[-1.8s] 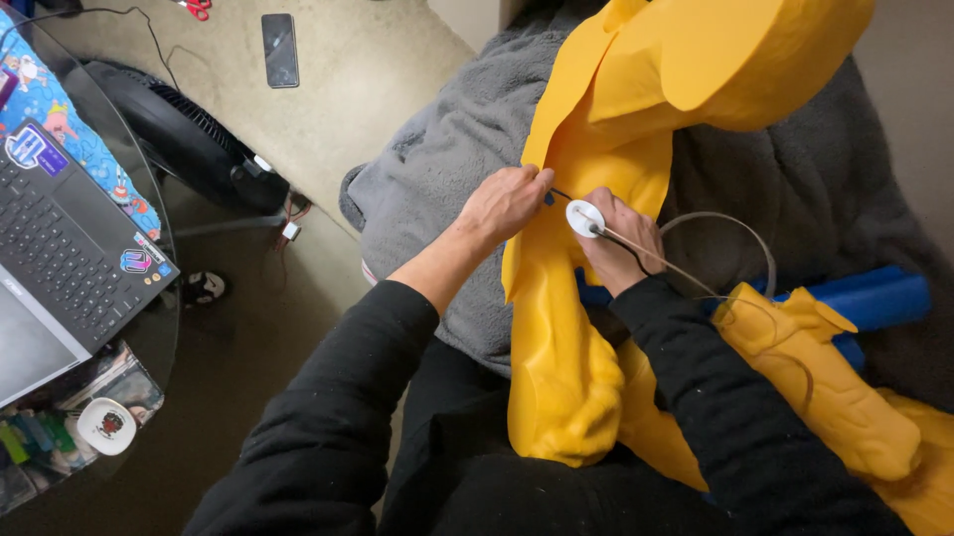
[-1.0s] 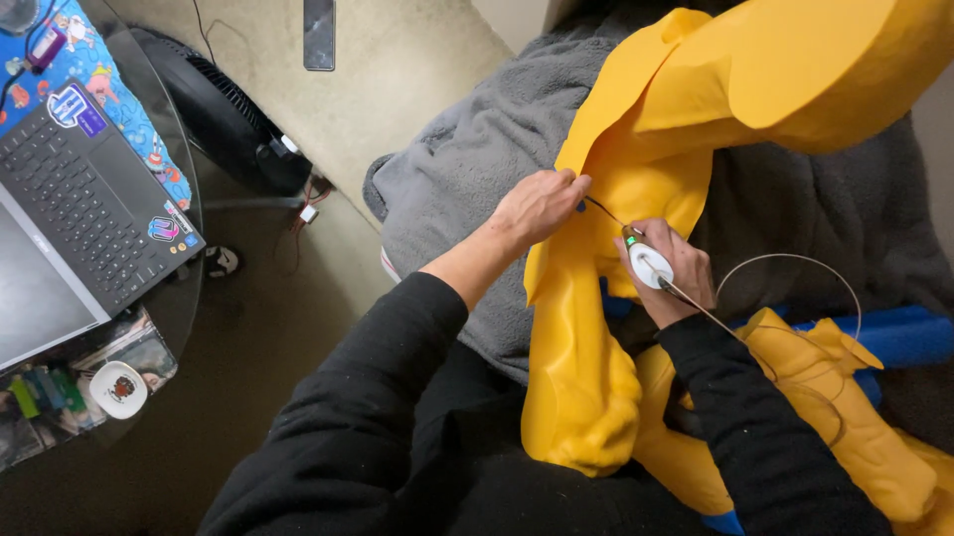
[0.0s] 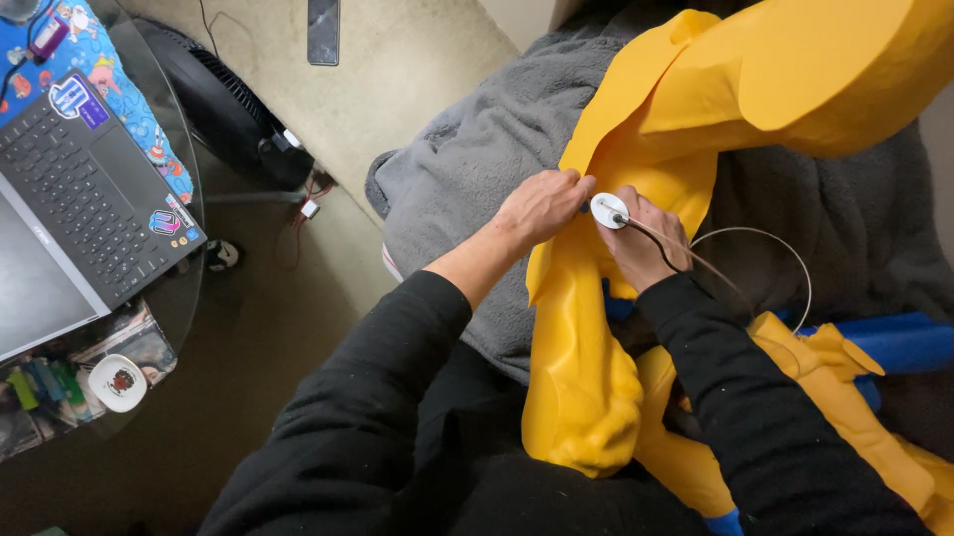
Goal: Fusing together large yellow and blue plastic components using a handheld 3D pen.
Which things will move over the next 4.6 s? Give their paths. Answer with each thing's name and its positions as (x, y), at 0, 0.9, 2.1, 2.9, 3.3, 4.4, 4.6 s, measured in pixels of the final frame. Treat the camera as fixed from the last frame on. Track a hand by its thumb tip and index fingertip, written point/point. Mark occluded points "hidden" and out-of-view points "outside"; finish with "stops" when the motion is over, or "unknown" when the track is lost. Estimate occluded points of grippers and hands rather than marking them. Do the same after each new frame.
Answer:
black and white 3D pen: (608, 211) (649, 244) (605, 211) (649, 248) (640, 240) (582, 223) (584, 239)
right hand: (599, 212)/(623, 208) (622, 239)/(642, 227) (599, 216)/(624, 209) (619, 241)/(636, 228) (610, 232)/(627, 220) (590, 216)/(604, 210) (593, 227)/(607, 218)

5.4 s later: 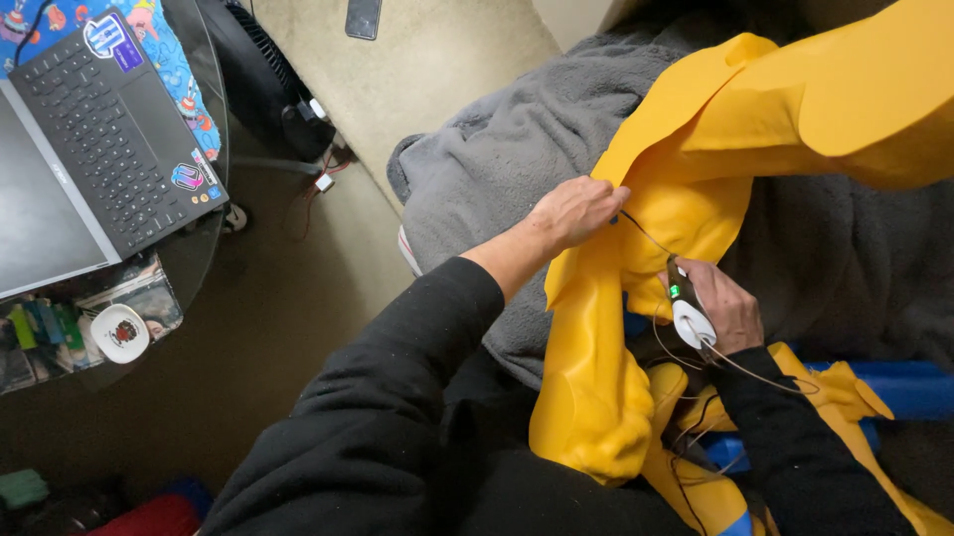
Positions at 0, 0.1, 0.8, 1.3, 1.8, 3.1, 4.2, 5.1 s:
black and white 3D pen: (684, 305) (681, 300) (672, 283) (652, 252) (689, 282) (705, 302) (701, 309) (690, 298)
right hand: (664, 281)/(683, 263) (659, 276)/(679, 258) (646, 261)/(666, 247) (632, 240)/(653, 229) (653, 261)/(672, 249) (674, 277)/(696, 266) (673, 284)/(697, 272) (657, 270)/(681, 259)

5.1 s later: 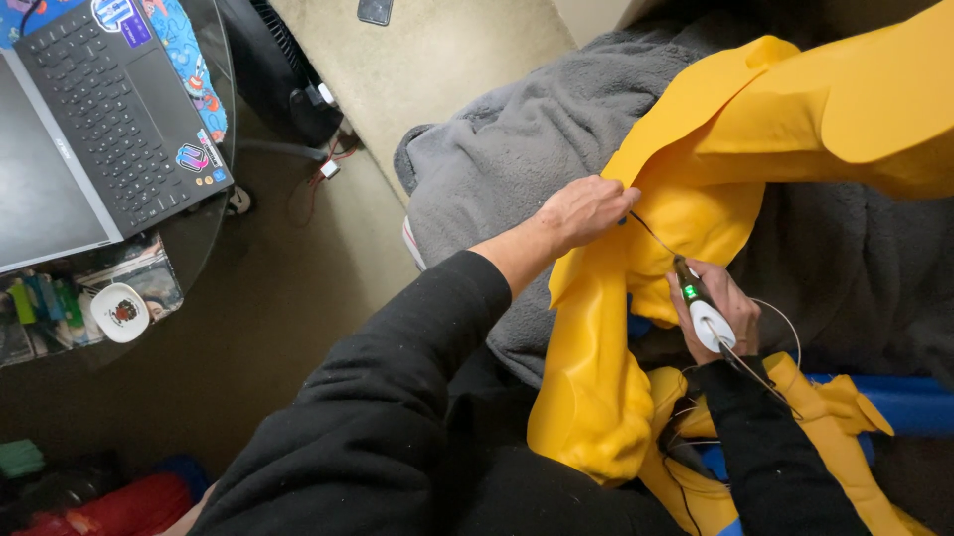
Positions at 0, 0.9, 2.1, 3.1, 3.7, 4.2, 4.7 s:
black and white 3D pen: (699, 305) (676, 276) (818, 283) (756, 302) stops
large yellow and blue plastic torso with arms: (678, 198) (676, 196) (669, 244) (660, 247) (636, 267) (631, 298) (579, 323)
left hand: (617, 209)/(622, 200) (616, 210)/(621, 199) (624, 231)/(618, 211) (608, 206)/(612, 202) (599, 233)/(602, 229) (613, 256)/(622, 270) (566, 279)/(571, 284)
right hand: (669, 275)/(694, 265) (650, 253)/(671, 243) (767, 285)/(756, 302) unknown

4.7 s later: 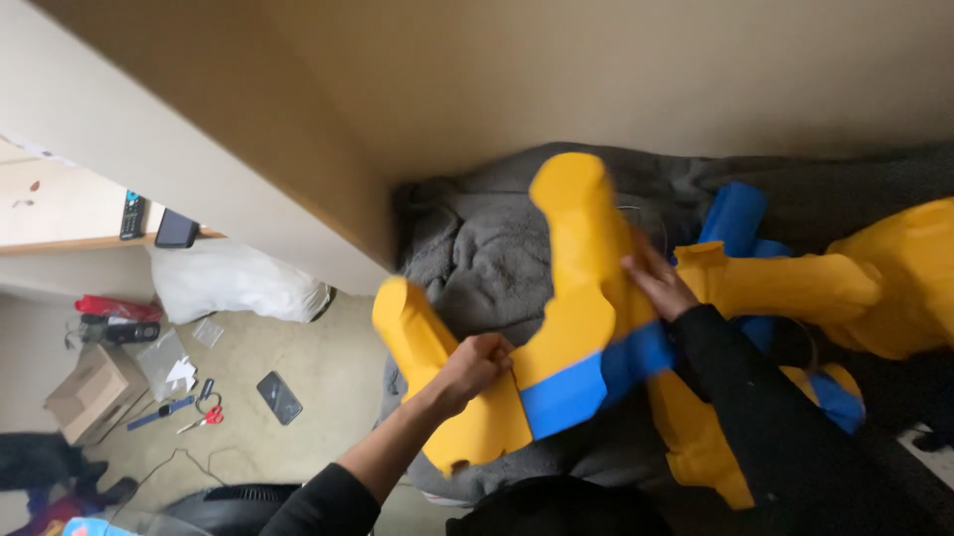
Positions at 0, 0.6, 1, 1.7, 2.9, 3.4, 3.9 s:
large yellow and blue plastic torso with arms: (552, 365) (525, 358) (537, 351) (551, 348) (554, 350) (552, 353) (555, 360)
left hand: (506, 363)/(511, 360) (492, 352)/(493, 350) (493, 342)/(502, 339) (487, 348)/(498, 341) (539, 359)/(495, 322) (541, 362)/(487, 325) (550, 375)/(486, 328)
right hand: (634, 265)/(639, 237) (603, 266)/(605, 251) (600, 319)/(585, 324) (598, 308)/(591, 295) (599, 326)/(598, 312) (602, 332)/(599, 324) (605, 332)/(600, 325)

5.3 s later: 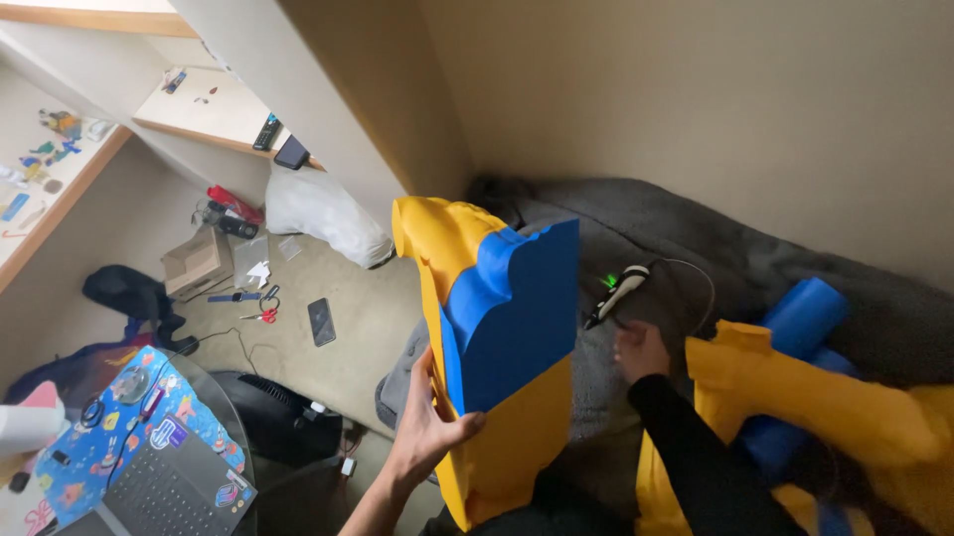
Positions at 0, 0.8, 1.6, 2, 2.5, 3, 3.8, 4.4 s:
black and white 3D pen: (617, 295) (656, 317) (554, 409) (526, 432) (518, 452) (494, 464) (523, 443) (526, 440)
large yellow and blue plastic torso with arms: (502, 365) (482, 365) (475, 371) (471, 378) stops
left hand: (480, 416)/(437, 341) (461, 414)/(418, 343) (449, 414)/(413, 340) stops
right hand: (615, 335)/(628, 322) (634, 322)/(638, 318) (527, 402)/(545, 394) (502, 418)/(530, 408) (496, 420)/(526, 415) (477, 429)/(506, 424) (496, 416)/(525, 418) (501, 415)/(531, 409)

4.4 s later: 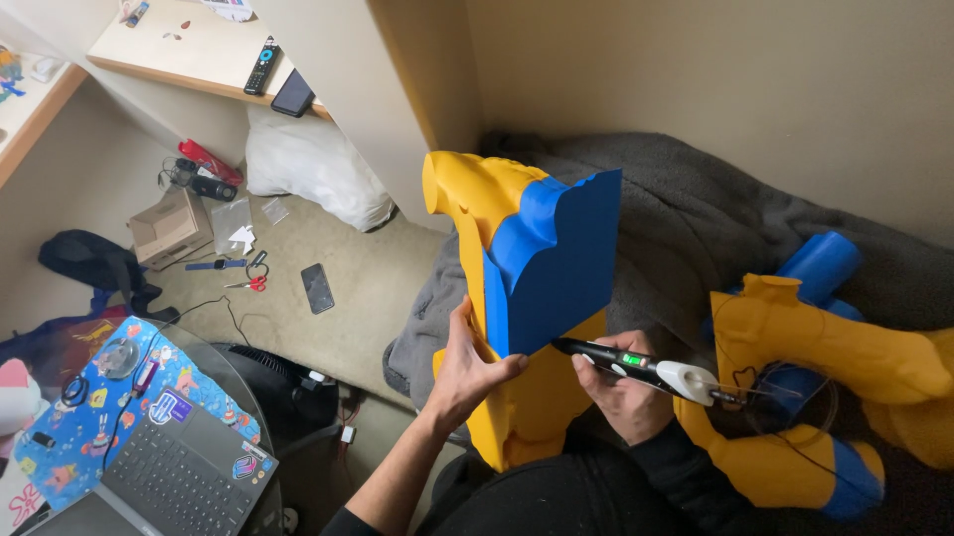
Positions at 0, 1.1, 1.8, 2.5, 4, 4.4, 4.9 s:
black and white 3D pen: (637, 365) (611, 378) (644, 347) (648, 339) (617, 342) (605, 348) (608, 344)
left hand: (524, 360)/(474, 293) (522, 357)/(480, 293) (522, 358)/(480, 293) (522, 351)/(480, 289) (518, 323)/(484, 285) stops
right hand: (576, 356)/(602, 350) (556, 365)/(575, 362) (623, 322)/(592, 343) (591, 340)/(611, 327) (560, 327)/(585, 326) stops

